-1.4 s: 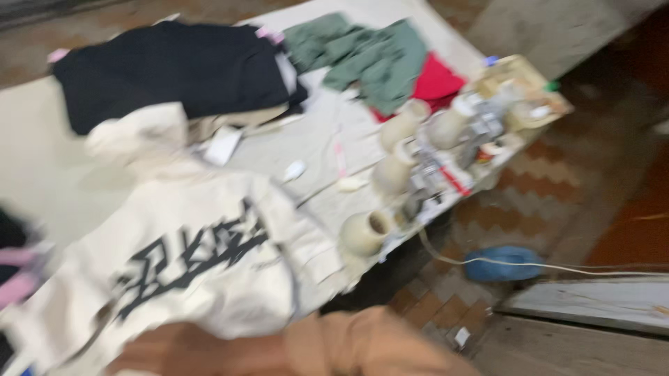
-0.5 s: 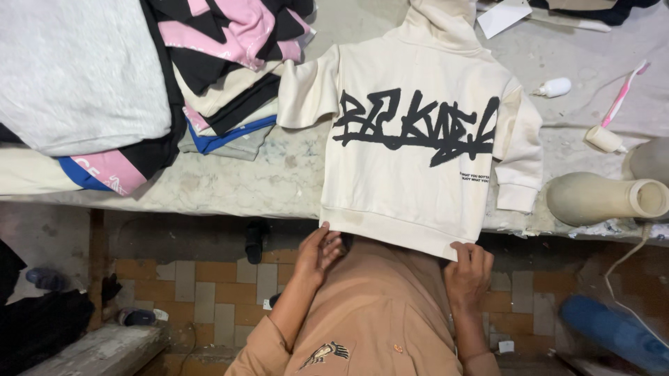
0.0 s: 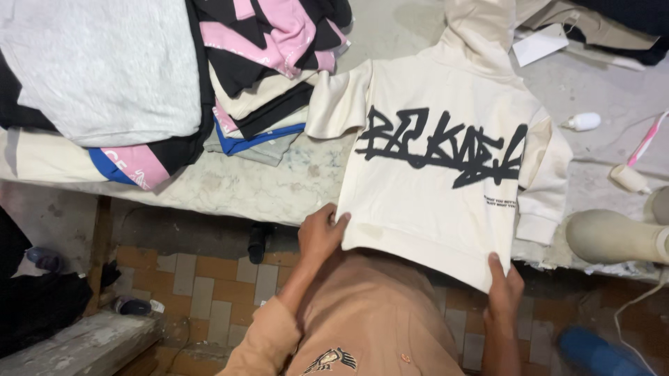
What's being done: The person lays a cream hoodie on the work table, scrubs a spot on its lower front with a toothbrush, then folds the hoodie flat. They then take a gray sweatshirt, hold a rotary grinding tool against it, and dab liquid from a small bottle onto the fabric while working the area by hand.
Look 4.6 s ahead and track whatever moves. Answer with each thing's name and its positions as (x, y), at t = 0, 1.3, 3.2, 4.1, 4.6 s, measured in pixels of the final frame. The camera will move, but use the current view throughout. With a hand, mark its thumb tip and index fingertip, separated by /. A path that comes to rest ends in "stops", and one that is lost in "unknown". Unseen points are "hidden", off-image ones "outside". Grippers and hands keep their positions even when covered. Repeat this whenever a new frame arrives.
cream hoodie with black graffiti print: (439, 157) (425, 163) (427, 176) (423, 173) (429, 167)
left hand: (349, 217)/(337, 220) (223, 70)/(207, 56) (352, 253)/(351, 248) (345, 266)/(349, 259) (353, 267)/(341, 283)
right hand: (488, 255)/(484, 253) (508, 241)/(514, 246) outside outside outside

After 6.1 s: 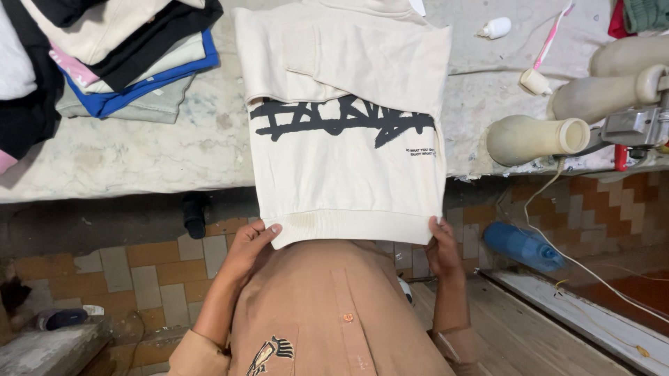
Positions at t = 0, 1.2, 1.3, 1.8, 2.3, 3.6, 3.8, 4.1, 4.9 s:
cream hoodie with black graffiti print: (345, 120) (333, 105) (337, 106) (356, 52) (341, 100) (341, 100) (348, 92) (341, 100) (335, 92)
left hand: (278, 227)/(285, 233) (314, 117)/(302, 72) (321, 113)/(322, 69) (111, 40)/(135, 20) (341, 113)/(330, 77) (328, 141)/(344, 122) (355, 75)/(356, 46) (300, 12)/outside (363, 119)/(354, 76)
right hand: (430, 215)/(419, 211) (425, 69)/(416, 59) (466, 75)/(447, 62) (569, 56)/(549, 23) (397, 97)/(408, 75) (414, 120)/(422, 98) (386, 92)/(412, 58) (373, 117)/(393, 86) (378, 56)/(394, 23)

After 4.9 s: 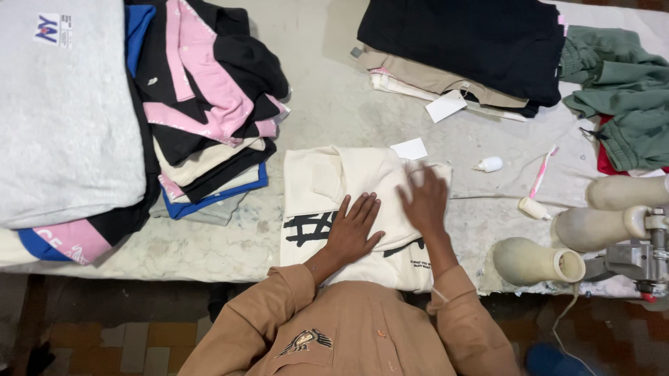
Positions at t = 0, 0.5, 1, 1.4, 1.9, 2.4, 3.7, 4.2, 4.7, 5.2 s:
cream hoodie with black graffiti print: (361, 209) (364, 211) (362, 214) (357, 204) (359, 206) (357, 243) (360, 204) stops
left hand: (383, 232)/(377, 198) (333, 207)/(315, 178) (358, 239)/(383, 218) outside (308, 276)/(283, 262) (290, 319)/(287, 313) (356, 229)/(345, 190) (312, 188)/(285, 168) (319, 208)/(300, 181) (285, 213)/(267, 193)
right hand: (397, 184)/(410, 162) (425, 196)/(443, 185) (401, 254)/(421, 230) (394, 242)/(414, 217) (410, 288)/(419, 275) (437, 320)/(441, 305) (407, 224)/(419, 199) (433, 216)/(458, 203) (427, 218)/(447, 202) (450, 226)/(460, 211)

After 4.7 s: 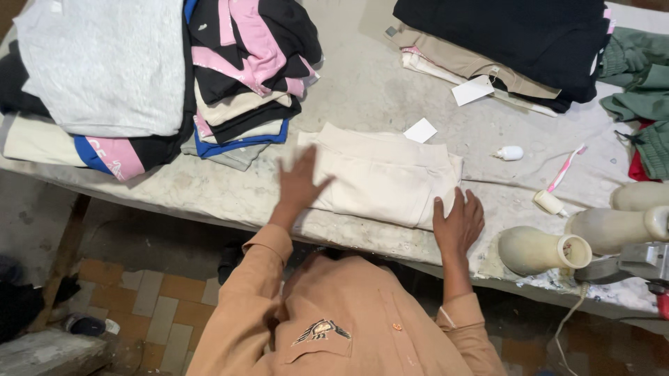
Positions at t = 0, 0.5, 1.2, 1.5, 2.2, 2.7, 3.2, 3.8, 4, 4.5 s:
cream hoodie with black graffiti print: (378, 178) (375, 179) (373, 185) (374, 194) outside (501, 8) stops
gray sweatshirt with NY patch: (104, 63) (104, 63) (104, 63) (104, 63) (104, 63) (104, 63) (111, 55) (274, 113) (329, 193) (378, 198)
left hand: (335, 171)/(321, 144) (303, 172)/(289, 152) (310, 145)/(288, 143) (329, 164)/(316, 162) outside (300, 165)/(301, 156) (178, 136)/(162, 108) (352, 176)/(350, 160) (360, 202)/(361, 181) (287, 171)/(264, 156)
right hand: (440, 199)/(463, 187) (463, 210)/(475, 198) (453, 184)/(468, 186) (420, 198)/(426, 193) outside (425, 249)/(431, 243) (453, 201)/(466, 195) (425, 211)/(407, 180) (395, 208)/(400, 199) (453, 213)/(470, 202)

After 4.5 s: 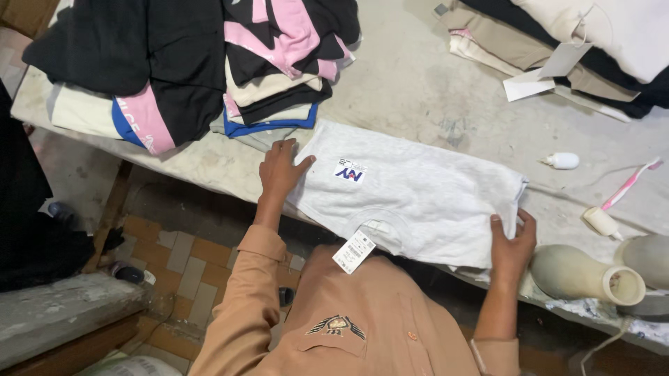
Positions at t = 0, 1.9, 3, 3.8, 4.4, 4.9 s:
gray sweatshirt with NY patch: (408, 196) outside (414, 175) (402, 153) (404, 152) (411, 153)
left hand: (315, 157)/(294, 139) outside (298, 208)/(259, 194) (176, 76)/(162, 77) (363, 142)/(339, 105) (382, 88)/(380, 60)
right hand: (489, 218)/(510, 208) outside (467, 281)/(502, 281) (483, 205)/(491, 199) (479, 138)/(502, 117) (392, 163)/(405, 143)

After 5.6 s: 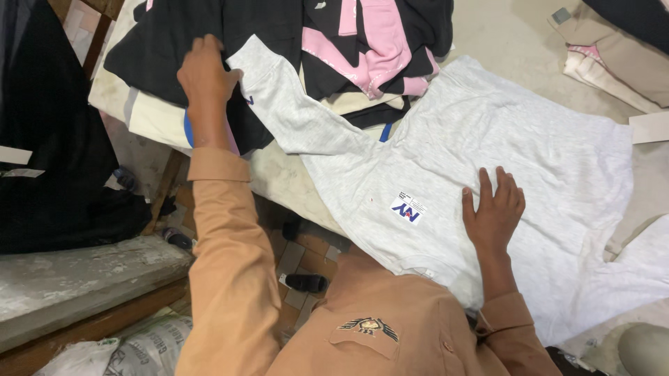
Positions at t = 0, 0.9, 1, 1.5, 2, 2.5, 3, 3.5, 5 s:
gray sweatshirt with NY patch: (486, 183) (486, 198) (486, 198) (460, 193) (448, 190) (440, 183) (438, 183) (443, 189) (475, 206)
left hand: (246, 69)/(221, 37) (329, 86)/(328, 89) (406, 146)/(405, 148) (546, 313)/(565, 289) (617, 302)/(629, 279) (597, 262)/(610, 248) (610, 255)/(630, 243) outside outside
right hand: (465, 186)/(483, 166) outside outside outside outside outside outside outside outside

